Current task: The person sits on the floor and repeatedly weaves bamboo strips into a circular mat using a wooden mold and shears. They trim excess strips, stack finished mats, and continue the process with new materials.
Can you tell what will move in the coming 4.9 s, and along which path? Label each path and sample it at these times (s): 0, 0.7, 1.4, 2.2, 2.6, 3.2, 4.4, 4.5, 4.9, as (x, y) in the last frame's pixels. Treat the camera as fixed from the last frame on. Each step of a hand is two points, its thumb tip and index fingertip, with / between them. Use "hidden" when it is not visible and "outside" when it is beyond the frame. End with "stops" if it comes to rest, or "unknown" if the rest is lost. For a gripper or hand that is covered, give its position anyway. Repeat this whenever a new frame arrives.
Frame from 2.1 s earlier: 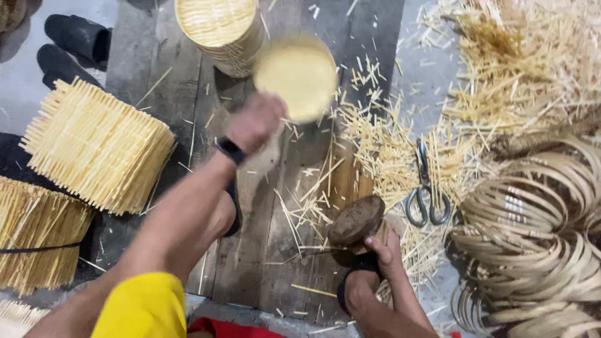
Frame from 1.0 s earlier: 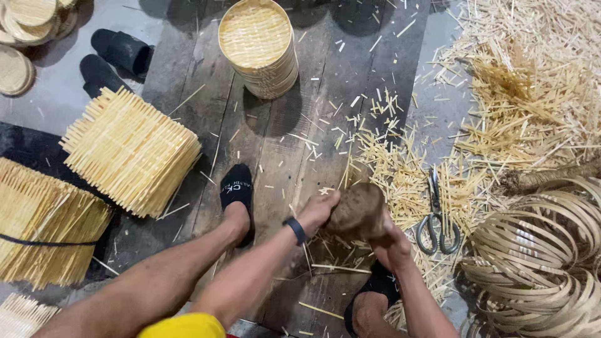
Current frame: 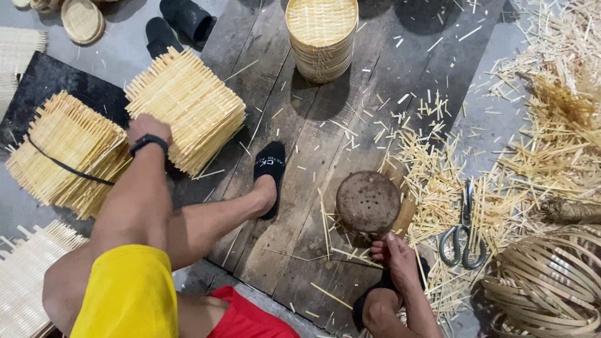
square woven bamboo mat: (180, 105) (321, 113) (366, 201) (363, 196) (361, 194) (370, 203) stops
thin bamboo ring: hidden hidden hidden hidden hidden hidden (413, 308) (409, 302) (393, 209)
left hand: (166, 121)/(154, 124) (269, 133)/(262, 136) (347, 189)/(339, 177) (356, 230)/(383, 210) (358, 234)/(387, 212) (388, 210)/(389, 192) (406, 181)/(385, 227) (405, 177)/(388, 220) (361, 143)/(372, 159)
right hand: (391, 235)/(380, 240) (423, 229)/(407, 226) (397, 216)/(402, 214) (453, 249)/(458, 245) outside outside (398, 236)/(407, 236) (395, 230)/(401, 226) (490, 214)/(448, 207)

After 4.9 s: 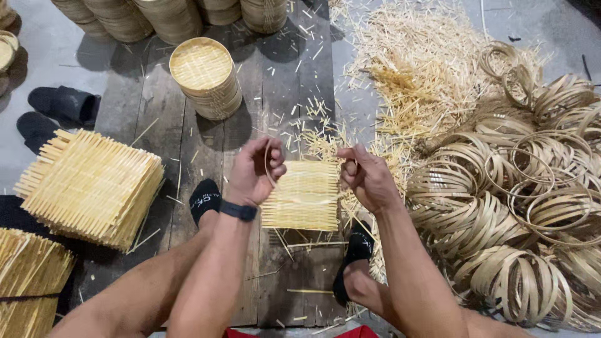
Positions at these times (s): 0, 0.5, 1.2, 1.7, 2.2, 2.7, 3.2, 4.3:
square woven bamboo mat: (300, 195) (300, 195) (300, 195) (300, 195) (300, 195) (300, 195) (312, 186) (310, 178)
thin bamboo ring: (306, 171) (313, 188) (302, 195) (302, 195) (303, 196) (302, 196) (308, 185) (311, 181)
left hand: (265, 134)/(277, 143) (286, 148)/(283, 164) (276, 190)/(273, 187) (276, 196)/(272, 190) (275, 195)/(270, 192) (276, 193)/(271, 190) (299, 164)/(299, 164) (313, 178)/(308, 166)
right hand: (360, 144)/(338, 154) (346, 151)/(336, 166) (328, 189)/(331, 183) (329, 187)/(332, 184) (327, 189)/(330, 186) (320, 190)/(326, 183) (285, 218)/(290, 190) (393, 156)/(403, 165)

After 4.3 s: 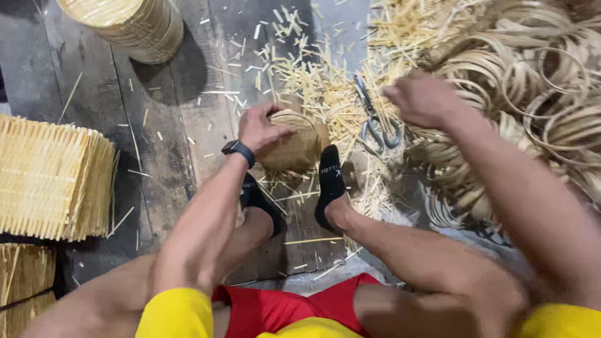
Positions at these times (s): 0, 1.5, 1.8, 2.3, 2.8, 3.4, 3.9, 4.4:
round dark wooden mold: (291, 146) (299, 131) (300, 132) (302, 136) (300, 135) stops
square woven bamboo mat: (289, 127) (321, 135) (322, 140) (312, 162) (304, 163) (267, 146) (266, 127) (278, 110)
large metal shears: (372, 116) (340, 134) (342, 131) (334, 128) stops
left hand: (292, 130)/(284, 115) (321, 143)/(282, 114) (318, 148)/(289, 112) (315, 154)/(311, 111) (301, 158)/(309, 117) (318, 151)/(284, 112) (301, 158)/(303, 111) (313, 149)/(282, 113)
right hand: (391, 90)/(403, 98) (349, 143)/(360, 128) (349, 139)/(367, 126) (351, 139)/(363, 123) (349, 134)/(361, 129) (354, 137)/(372, 129) (351, 138)/(369, 128) (346, 140)/(364, 127)

